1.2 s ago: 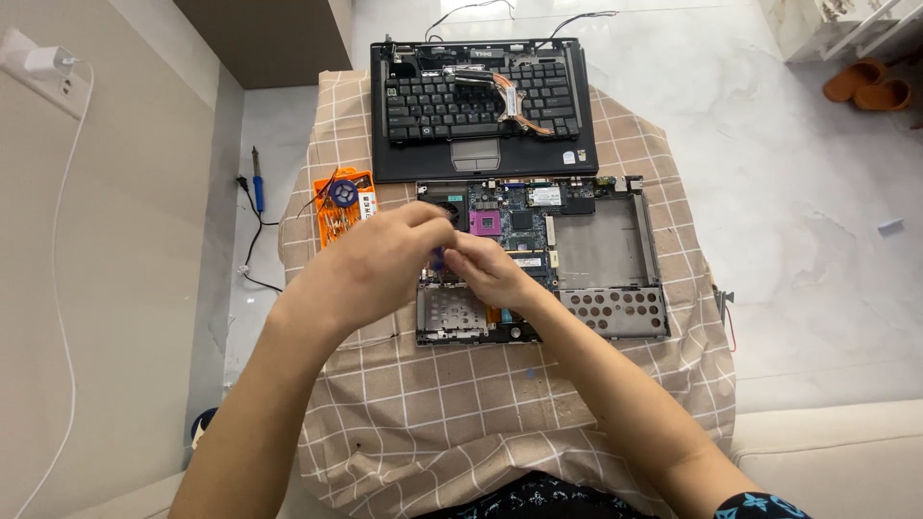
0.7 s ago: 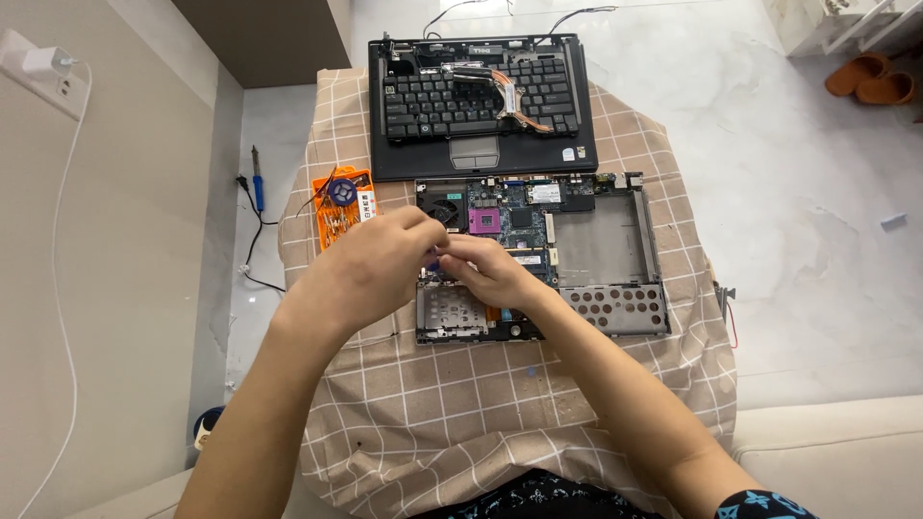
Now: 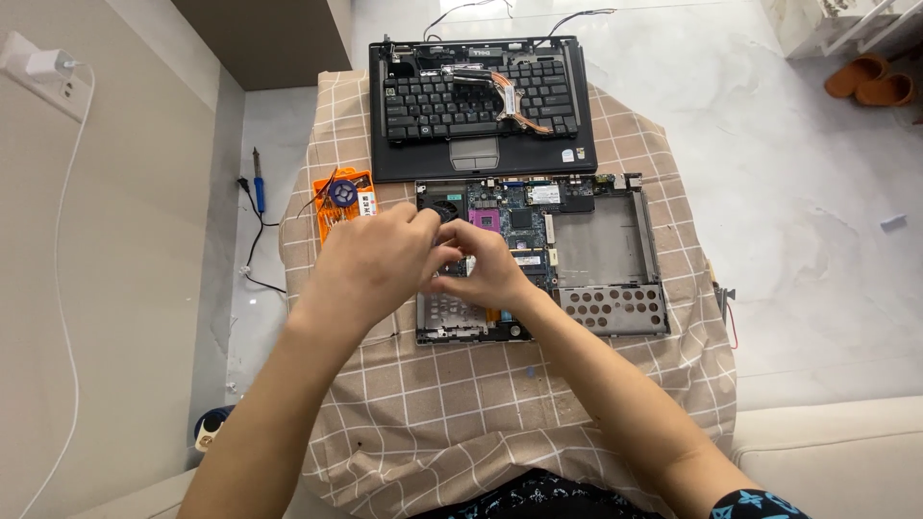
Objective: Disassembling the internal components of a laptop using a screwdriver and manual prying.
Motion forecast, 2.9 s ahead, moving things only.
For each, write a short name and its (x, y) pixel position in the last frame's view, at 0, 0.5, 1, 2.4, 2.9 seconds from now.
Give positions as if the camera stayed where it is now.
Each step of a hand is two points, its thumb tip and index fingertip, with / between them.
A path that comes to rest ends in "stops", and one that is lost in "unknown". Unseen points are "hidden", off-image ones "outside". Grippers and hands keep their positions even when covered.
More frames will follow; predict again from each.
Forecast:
small purple-handled screwdriver: (437, 262) (437, 260) (437, 253) (434, 260) (411, 262)
left hand: (438, 249)/(422, 241) (425, 250)/(442, 244) (430, 254)/(451, 237) (453, 283)/(456, 229) (421, 254)/(401, 245)
right hand: (422, 286)/(429, 242) (423, 284)/(420, 250) (435, 265)/(422, 242) (432, 279)/(425, 229) (439, 291)/(440, 283)

